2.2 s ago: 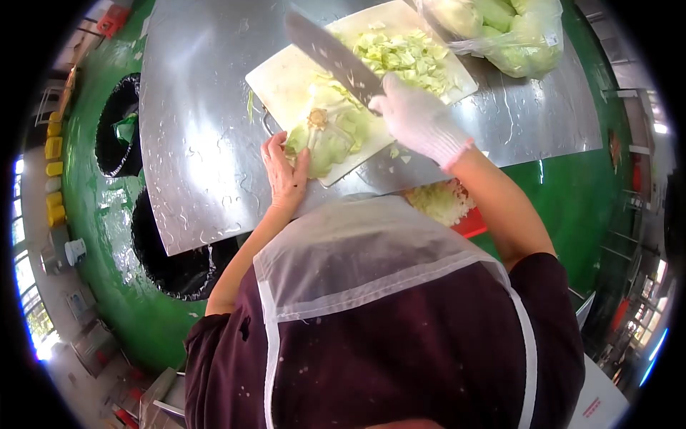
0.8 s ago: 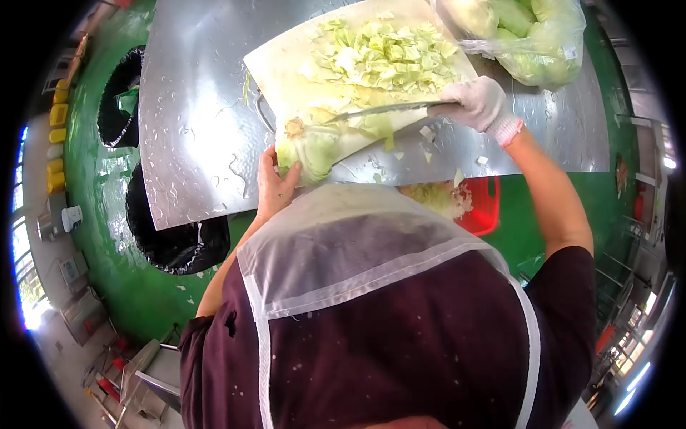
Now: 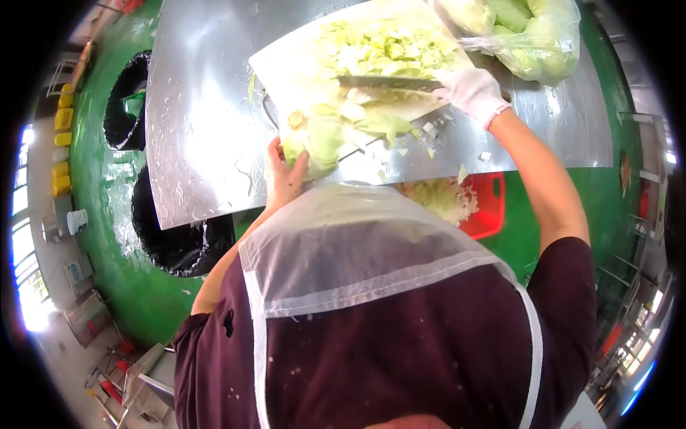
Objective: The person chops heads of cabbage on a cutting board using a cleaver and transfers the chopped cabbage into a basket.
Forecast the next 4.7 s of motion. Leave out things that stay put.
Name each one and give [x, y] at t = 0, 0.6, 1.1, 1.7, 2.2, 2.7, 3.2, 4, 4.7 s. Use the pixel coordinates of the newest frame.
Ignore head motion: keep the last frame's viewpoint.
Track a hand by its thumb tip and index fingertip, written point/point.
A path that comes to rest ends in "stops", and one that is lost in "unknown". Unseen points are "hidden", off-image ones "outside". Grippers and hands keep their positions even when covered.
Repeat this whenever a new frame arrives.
steel cleaver: [386, 83] [385, 76] [350, 44] [321, 94] [420, 42] [365, 59] [341, 86] [352, 83] [360, 69]
cabbage piece with core: [313, 139] [322, 141] [334, 113] [329, 118] [342, 114] [333, 106] [325, 108] [322, 132] [325, 126]
pile of chopped cabbage: [388, 51] [409, 57] [395, 55] [395, 55] [395, 55] [395, 55] [395, 55] [395, 55] [402, 53]
left hand: [304, 151]/[282, 135] [295, 147]/[294, 120] [313, 132]/[311, 117] [310, 132]/[312, 123] [320, 137]/[345, 81] [338, 123]/[312, 92] [323, 111]/[304, 93] [318, 148]/[329, 130] [319, 145]/[319, 127]
right hand: [435, 90]/[447, 82] [418, 115]/[428, 110] [396, 96]/[405, 95] [364, 114]/[374, 112] [431, 98]/[448, 99] [397, 129]/[408, 122] [380, 117]/[390, 115] [390, 121]/[396, 115] [393, 107]/[401, 105]

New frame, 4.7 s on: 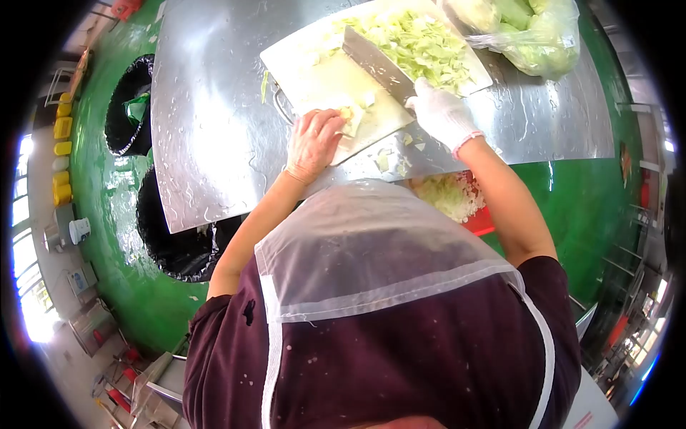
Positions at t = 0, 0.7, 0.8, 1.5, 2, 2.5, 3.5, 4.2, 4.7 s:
steel cleaver: [378, 64] [354, 94] [359, 92] [390, 78] [391, 77] [384, 78] [422, 28] [418, 68] [507, 145]
cabbage piece with core: [345, 120] [341, 114] [336, 116] [328, 107] [322, 110] [131, 221] hidden hidden hidden
pile of chopped cabbage: [420, 48] [416, 49] [416, 49] [416, 49] [416, 49] [416, 49] [398, 59] [416, 126] [467, 181]
left hand: [338, 140]/[340, 121] [351, 134]/[331, 109] [344, 124]/[327, 100] [311, 88]/[326, 92] [311, 101]/[338, 100] [124, 217]/[129, 220] [364, 91]/[345, 25] [400, 149]/[411, 92] [466, 171]/[502, 150]
right hand: [412, 102]/[419, 99] [390, 130]/[402, 125] [395, 124]/[407, 122] [421, 119]/[434, 115] [421, 122]/[433, 118] [419, 128]/[429, 116] [458, 66]/[460, 66] [478, 84]/[458, 74] [535, 186]/[530, 169]

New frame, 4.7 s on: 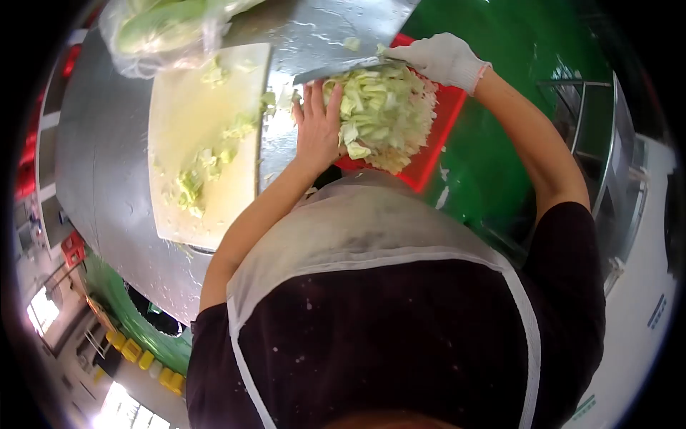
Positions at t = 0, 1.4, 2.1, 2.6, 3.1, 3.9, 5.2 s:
steel cleaver: [341, 70] [460, 129] [474, 144] [453, 116] [440, 93] [450, 101] [409, 77]
pile of chopped cabbage: [377, 109] [383, 131] stops
left hand: [342, 135]/[338, 85] [378, 91]/[371, 65] [383, 59]/[372, 42] [261, 143]/[230, 127] [262, 111]/[246, 103] [339, 131]/[286, 87] [153, 13]/[148, 17]
right hand: [414, 65]/[392, 55] [454, 169]/[454, 167] [463, 181]/[465, 180] [449, 157]/[449, 154] [438, 140]/[442, 134] [445, 147]/[448, 145] [413, 133]/[415, 128]

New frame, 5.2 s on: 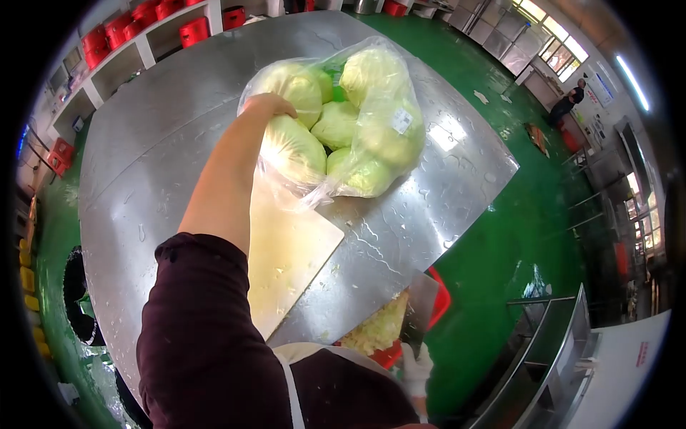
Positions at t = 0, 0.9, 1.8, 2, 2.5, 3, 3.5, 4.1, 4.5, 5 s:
steel cleaver: [419, 307] [375, 255] [374, 226] [374, 226] [367, 226] [360, 226] [354, 226] [376, 262] [280, 247] [259, 260]
pale green cabbage: [292, 151] [291, 173] [287, 139] [292, 137] [296, 135] [303, 145] [267, 195] [196, 286] [221, 298] [188, 314]
left hand: [289, 117]/[280, 110] [276, 135]/[266, 134] [287, 104]/[286, 108] [291, 101]/[286, 105] [257, 111]/[263, 116] [281, 113]/[285, 111] [247, 188]/[241, 167] [201, 302]/[186, 281] [192, 294]/[197, 286] [183, 293]/[159, 271]
right hand: [406, 347]/[408, 342] [399, 302]/[404, 285] [303, 181]/[318, 171] [299, 180]/[318, 172] [333, 129]/[337, 136] [332, 156]/[331, 147] [363, 265]/[378, 244] [378, 308]/[388, 298] [312, 319]/[322, 301] [279, 325]/[290, 316]

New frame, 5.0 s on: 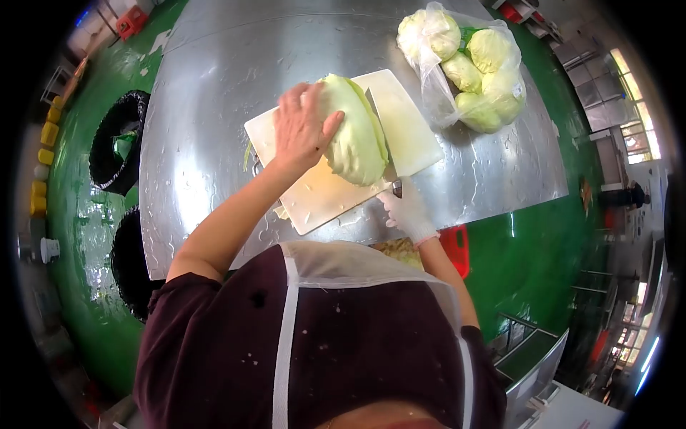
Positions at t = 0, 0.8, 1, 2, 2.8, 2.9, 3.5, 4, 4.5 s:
steel cleaver: [382, 137] [430, 119] [426, 113] [417, 110] [342, 132] [330, 121] [361, 141] [437, 129] [376, 139]
pale green cabbage: [345, 129] [379, 110] [379, 101] [378, 103] [343, 103] [320, 111] [243, 104] [218, 104] [292, 142]
left hand: [340, 113]/[320, 88] [379, 96]/[377, 84] [380, 92]/[381, 84] [389, 76]/[381, 70] [316, 78]/[319, 76] [279, 87]/[291, 87] [225, 121]/[222, 109] [210, 138]/[220, 115] [278, 187]/[299, 174]
right hand: [383, 194]/[390, 193] [449, 205]/[457, 199] [447, 186]/[463, 195] [418, 127]/[433, 145] [349, 161]/[357, 161] [346, 163]/[355, 163] [374, 193]/[386, 193] [403, 194]/[412, 193] [388, 189]/[397, 192]

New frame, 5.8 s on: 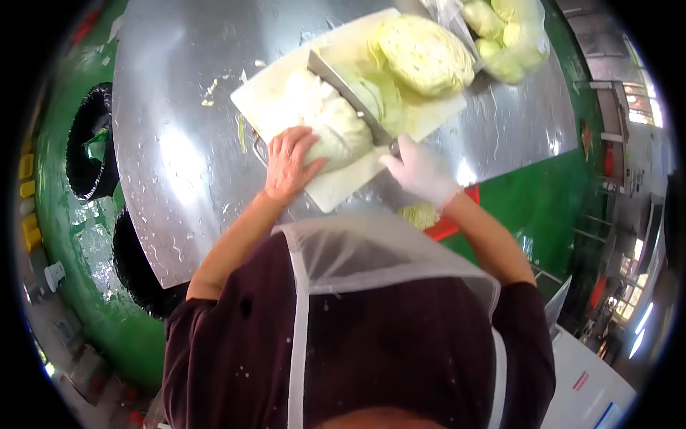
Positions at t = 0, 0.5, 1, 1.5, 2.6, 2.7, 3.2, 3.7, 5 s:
steel cleaver: [349, 99] [337, 109] [386, 83] [466, 128] [461, 108] [470, 119] [452, 129] [375, 91] [373, 58]
pale green cabbage: [325, 123] [331, 122] [374, 104] [374, 104] [374, 104] [374, 104] [376, 101] [345, 106] [352, 99]
left hand: [320, 164]/[315, 140] [315, 158]/[308, 140] [292, 130]/[300, 115] [316, 23]/[321, 16] [321, 137]/[377, 93] [332, 133]/[411, 109] [354, 124]/[358, 77] [341, 108]/[331, 85] [330, 107]/[328, 96]
right hand: [387, 157]/[403, 152] [378, 173]/[390, 169] [407, 172]/[418, 165] [441, 203]/[453, 195] [442, 182]/[450, 180] [446, 191]/[453, 189] [439, 201]/[443, 199] [402, 144]/[415, 145] [395, 135]/[412, 134]

